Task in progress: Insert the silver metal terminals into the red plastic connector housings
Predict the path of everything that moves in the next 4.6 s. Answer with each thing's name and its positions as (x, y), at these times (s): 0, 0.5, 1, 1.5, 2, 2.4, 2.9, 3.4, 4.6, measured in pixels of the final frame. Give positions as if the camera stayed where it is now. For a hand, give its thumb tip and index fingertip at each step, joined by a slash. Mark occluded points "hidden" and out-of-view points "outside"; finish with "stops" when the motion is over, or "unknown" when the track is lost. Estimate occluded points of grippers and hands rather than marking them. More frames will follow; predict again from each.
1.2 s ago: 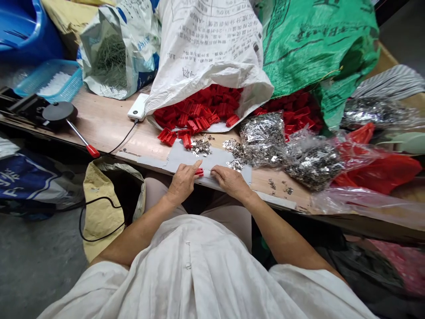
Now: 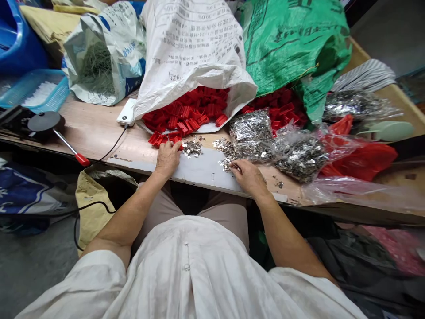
red plastic connector housing: (178, 144) (177, 148) (191, 177) (194, 182) (199, 185) stops
thin metal pick tool: (233, 167) (234, 166) (238, 168) (240, 172) (243, 169) (224, 178) (212, 184) stops
left hand: (180, 151)/(181, 143) (180, 156)/(177, 155) (194, 177)/(187, 178) (201, 188)/(194, 179) (203, 192)/(194, 179) (200, 192)/(198, 180) (196, 190)/(201, 183) stops
right hand: (233, 169)/(229, 167) (233, 169)/(230, 167) (234, 169)/(232, 168) (237, 173)/(233, 170) (239, 170)/(237, 166) (218, 180)/(217, 179) (205, 185)/(204, 185) stops

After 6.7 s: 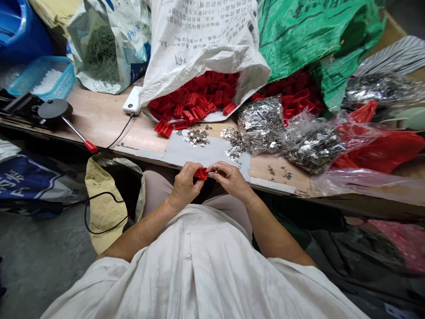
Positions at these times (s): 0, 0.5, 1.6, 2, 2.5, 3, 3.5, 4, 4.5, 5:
left hand: (202, 176)/(204, 170) (200, 176)/(203, 169) (200, 177)/(203, 170) (199, 177)/(204, 169) (200, 175)/(203, 169) (200, 177)/(203, 170) (198, 178)/(203, 171) (198, 178)/(204, 171) (200, 178)/(205, 172) (199, 168)/(200, 167)

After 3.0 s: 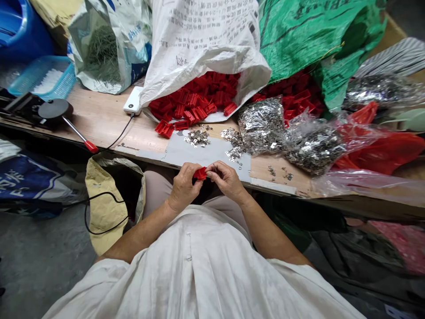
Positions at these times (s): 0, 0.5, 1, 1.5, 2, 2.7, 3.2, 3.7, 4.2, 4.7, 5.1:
red plastic connector housing: (201, 174) (201, 175) (202, 176) (202, 176) (204, 178) (194, 176) (195, 179) (197, 180) (197, 173) (196, 160) (198, 159)
thin metal pick tool: (215, 170) (216, 167) (215, 167) (217, 165) (216, 165) (205, 172) (202, 174) (205, 174) (227, 152) (208, 145) (205, 144)
left hand: (200, 177)/(204, 171) (199, 178)/(204, 171) (199, 179)/(205, 171) (201, 179)/(206, 173) (200, 169)/(200, 167) (194, 162)/(202, 169) (195, 166)/(198, 175) (198, 164)/(201, 173) (203, 166)/(201, 165) (199, 163)/(200, 156) (202, 161)/(202, 155)
right hand: (208, 172)/(207, 174) (208, 173)/(208, 172) (208, 172)/(209, 173) (207, 171)/(209, 172) (208, 176)/(209, 173) (208, 172)/(204, 177) (203, 176)/(205, 185) (204, 175)/(206, 186) (224, 156)/(221, 155) (208, 148)/(206, 147) (205, 148)/(204, 146)

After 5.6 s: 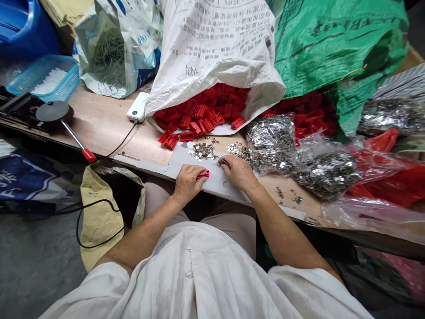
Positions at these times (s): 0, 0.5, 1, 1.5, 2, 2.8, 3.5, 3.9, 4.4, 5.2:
red plastic connector housing: (203, 174) (203, 174) (203, 173) (206, 175) (206, 175) (206, 176) (212, 181) stops
thin metal pick tool: (222, 161) (223, 160) (222, 158) (220, 157) (224, 156) (221, 164) (227, 172) (224, 172) (228, 173) (220, 181)
left hand: (207, 177)/(206, 171) (207, 177)/(206, 171) (211, 177)/(207, 166) (208, 163)/(208, 165) (207, 162)/(209, 164) (207, 177)/(206, 173) (215, 183)/(213, 182) (216, 183)/(214, 181) (214, 187)/(220, 180) (208, 185)/(218, 182)
right hand: (224, 164)/(219, 164) (222, 165)/(219, 164) (221, 164)/(218, 164) (216, 162)/(213, 162) (219, 161)/(216, 161) (217, 170)/(215, 169) (222, 177)/(219, 175) (222, 177)/(219, 177) (225, 178)/(223, 177) (220, 183)/(218, 184)

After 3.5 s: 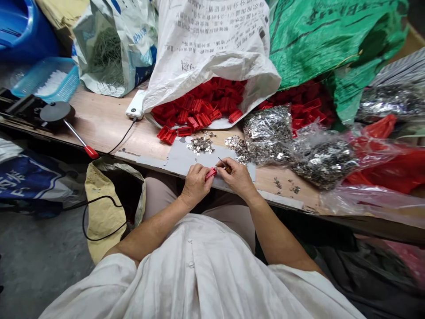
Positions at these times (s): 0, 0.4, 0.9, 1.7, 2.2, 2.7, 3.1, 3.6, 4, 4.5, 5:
red plastic connector housing: (210, 174) (211, 174) (213, 175) (211, 174) (210, 174) (210, 174) (211, 176) (190, 168) hidden hidden hidden
thin metal pick tool: (224, 164) (221, 164) (225, 165) (217, 173) (219, 174) (216, 175) (221, 174) (221, 168) (194, 159) (199, 160) (211, 155)
left hand: (213, 175)/(211, 174) (214, 176)/(212, 174) (212, 179)/(218, 172) (206, 177)/(216, 174) (209, 177)/(215, 170) (209, 177)/(214, 170) (206, 177)/(216, 173) (186, 173)/(196, 165) (142, 178)/(141, 165) (165, 146)/(163, 133) (161, 137)/(162, 135)
right hand: (219, 169)/(217, 168) (219, 169)/(217, 169) (222, 170)/(220, 169) (218, 175)/(216, 177) (220, 175)/(217, 177) (221, 177)/(219, 181) (222, 175)/(220, 178) (218, 171)/(216, 173) (201, 163)/(192, 160) (200, 162)/(197, 164) (214, 158)/(208, 156)

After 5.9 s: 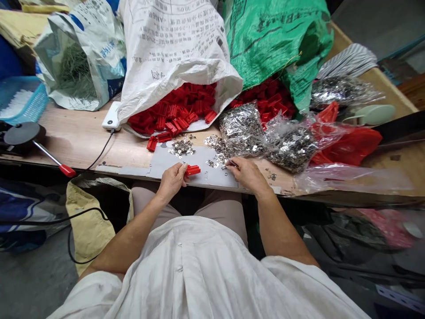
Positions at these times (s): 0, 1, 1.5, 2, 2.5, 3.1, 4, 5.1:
red plastic connector housing: (193, 170) (191, 173) (193, 180) (194, 183) (194, 183) (195, 186) (195, 202) (187, 192)
thin metal pick tool: (230, 164) (216, 165) (211, 167) (209, 169) (205, 174) (207, 170) (196, 184) (192, 183)
left hand: (188, 164)/(187, 175) (192, 169)/(191, 167) (193, 173)/(194, 174) (194, 176)/(194, 179) (192, 177)/(195, 178) (194, 180)/(194, 181) (202, 185)/(201, 183) (186, 174)/(189, 183)
right hand: (229, 167)/(226, 166) (209, 171)/(210, 168) (202, 171)/(200, 172) (201, 174)/(200, 174) (200, 175)/(196, 175) (200, 178)/(201, 179) (192, 192)/(193, 194) (193, 187)/(195, 194)

